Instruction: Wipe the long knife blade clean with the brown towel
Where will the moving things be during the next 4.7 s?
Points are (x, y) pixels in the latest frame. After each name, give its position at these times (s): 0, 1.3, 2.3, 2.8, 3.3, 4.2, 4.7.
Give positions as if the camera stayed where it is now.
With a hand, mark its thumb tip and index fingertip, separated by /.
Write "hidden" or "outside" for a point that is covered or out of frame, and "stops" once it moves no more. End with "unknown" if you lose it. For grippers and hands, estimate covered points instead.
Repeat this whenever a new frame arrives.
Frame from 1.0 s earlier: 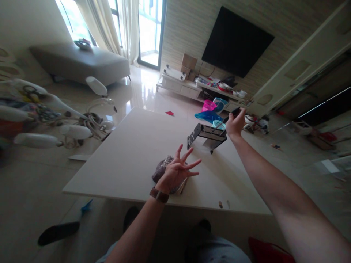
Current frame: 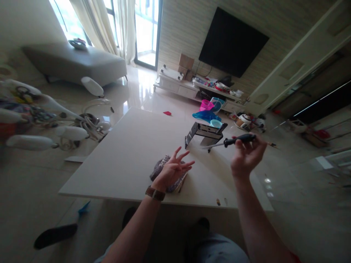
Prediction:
long thin steel blade with black handle: (224, 143) (190, 165) stops
left hand: (183, 171)/(181, 146) (189, 164)/(189, 159) (189, 165)/(192, 161) stops
right hand: (236, 139)/(250, 134) (194, 174)/(194, 168) (192, 175)/(189, 172) (192, 175)/(189, 175) (192, 174)/(188, 172) (192, 176)/(190, 175) (193, 176)/(189, 176)

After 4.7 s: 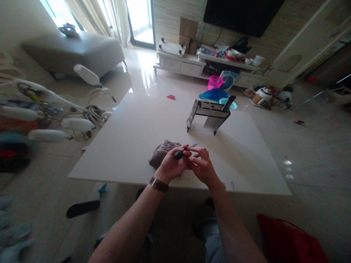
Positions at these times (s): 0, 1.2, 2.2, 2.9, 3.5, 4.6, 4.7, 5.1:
long thin steel blade with black handle: (186, 150) (184, 154) (186, 156) (187, 155) (187, 158) (189, 157) (189, 152) (167, 134)
left hand: (184, 149)/(186, 146) (186, 150)/(187, 146) (189, 151)/(189, 148) (189, 151)/(191, 148) (191, 153)/(190, 152) (191, 154)/(193, 150) (189, 153)/(190, 150) (175, 148)/(172, 142)
right hand: (187, 161)/(183, 160) (187, 161)/(185, 160) (188, 161)/(185, 158) (189, 163)/(187, 161) (189, 164)/(184, 161) (192, 162)/(191, 161) (199, 157)/(197, 154) (194, 157)/(196, 154)

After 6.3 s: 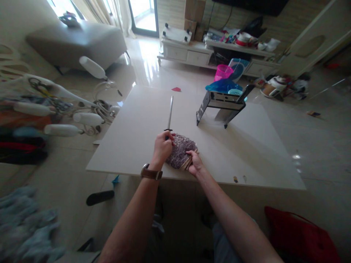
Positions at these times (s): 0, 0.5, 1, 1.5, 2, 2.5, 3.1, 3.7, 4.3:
long thin steel blade with black handle: (169, 123) (178, 121) (208, 138) (215, 136) (216, 136) (216, 137) (185, 144) (188, 150) (195, 143)
brown fluffy towel: (181, 151) (198, 142) (232, 140) (239, 137) (235, 140) (226, 139) (238, 142) stops
left hand: (171, 142)/(173, 142) (177, 141)/(177, 142) (200, 158)/(202, 161) (206, 158)/(210, 162) (210, 160)/(213, 161) (210, 159)/(211, 161) (189, 161)/(188, 166) (192, 166)/(192, 164) (202, 145)/(205, 145)
right hand: (186, 152)/(184, 150) (203, 143)/(201, 139) (228, 142)/(233, 133) (253, 143)/(241, 135) (244, 137)/(234, 132) (233, 139)/(227, 133) (241, 143)/(240, 135) (242, 142)/(239, 134) (222, 149)/(222, 135)

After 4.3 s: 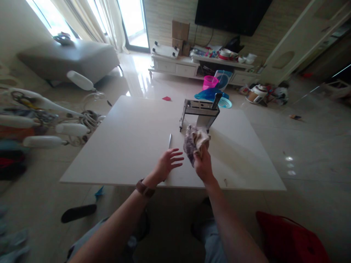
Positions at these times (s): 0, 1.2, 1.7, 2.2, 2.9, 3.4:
brown fluffy towel: (196, 144) (180, 162) (179, 164) (176, 159) (171, 153) (182, 153)
left hand: (173, 150)/(179, 150) (171, 165)/(177, 157) (172, 164)/(177, 161) (172, 154)/(179, 155) (170, 155)/(171, 154) (168, 147)/(175, 144)
right hand: (192, 153)/(192, 140) (192, 153)/(194, 150) (193, 147)/(194, 146) (180, 160)/(177, 160) (168, 173)/(166, 163) (183, 152)/(180, 147)

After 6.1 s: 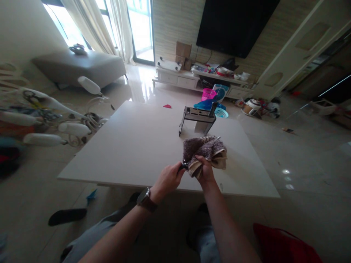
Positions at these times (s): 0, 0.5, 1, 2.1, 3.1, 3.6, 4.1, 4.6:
long thin steel blade with black handle: (193, 159) (194, 156) (187, 160) (184, 155) (186, 146) stops
brown fluffy towel: (205, 153) (226, 152) (231, 154) (225, 151) (197, 149) (196, 150) (203, 149) (202, 149)
left hand: (184, 169)/(183, 172) (184, 166)/(182, 170) (172, 163)/(169, 167) (175, 162)/(168, 166) (180, 160)/(179, 166) (180, 161)/(179, 162) (181, 161)/(178, 167) (179, 161)/(176, 167)
right hand: (194, 156)/(198, 156) (218, 149)/(218, 151) (223, 153)/(223, 151) (217, 149)/(217, 147) (187, 151)/(190, 150) (188, 151)/(190, 150) (192, 152)/(195, 150) (193, 150)/(197, 149)

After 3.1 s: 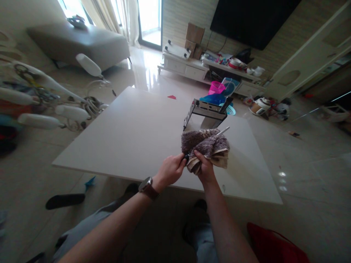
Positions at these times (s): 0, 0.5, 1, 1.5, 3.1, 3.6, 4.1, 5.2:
long thin steel blade with black handle: (199, 147) (196, 148) (201, 150) (199, 150) (199, 155) (199, 154) (200, 148) (199, 151)
brown fluffy towel: (206, 148) (205, 150) (212, 149) (211, 149) (221, 152) (218, 150) (209, 150) (212, 151)
right hand: (194, 150)/(197, 148) (196, 150)/(197, 148) (199, 151)/(203, 149) (201, 149)/(205, 148) (210, 148)/(212, 148) (206, 149)/(209, 149) (198, 150)/(202, 149) (200, 149)/(204, 148)

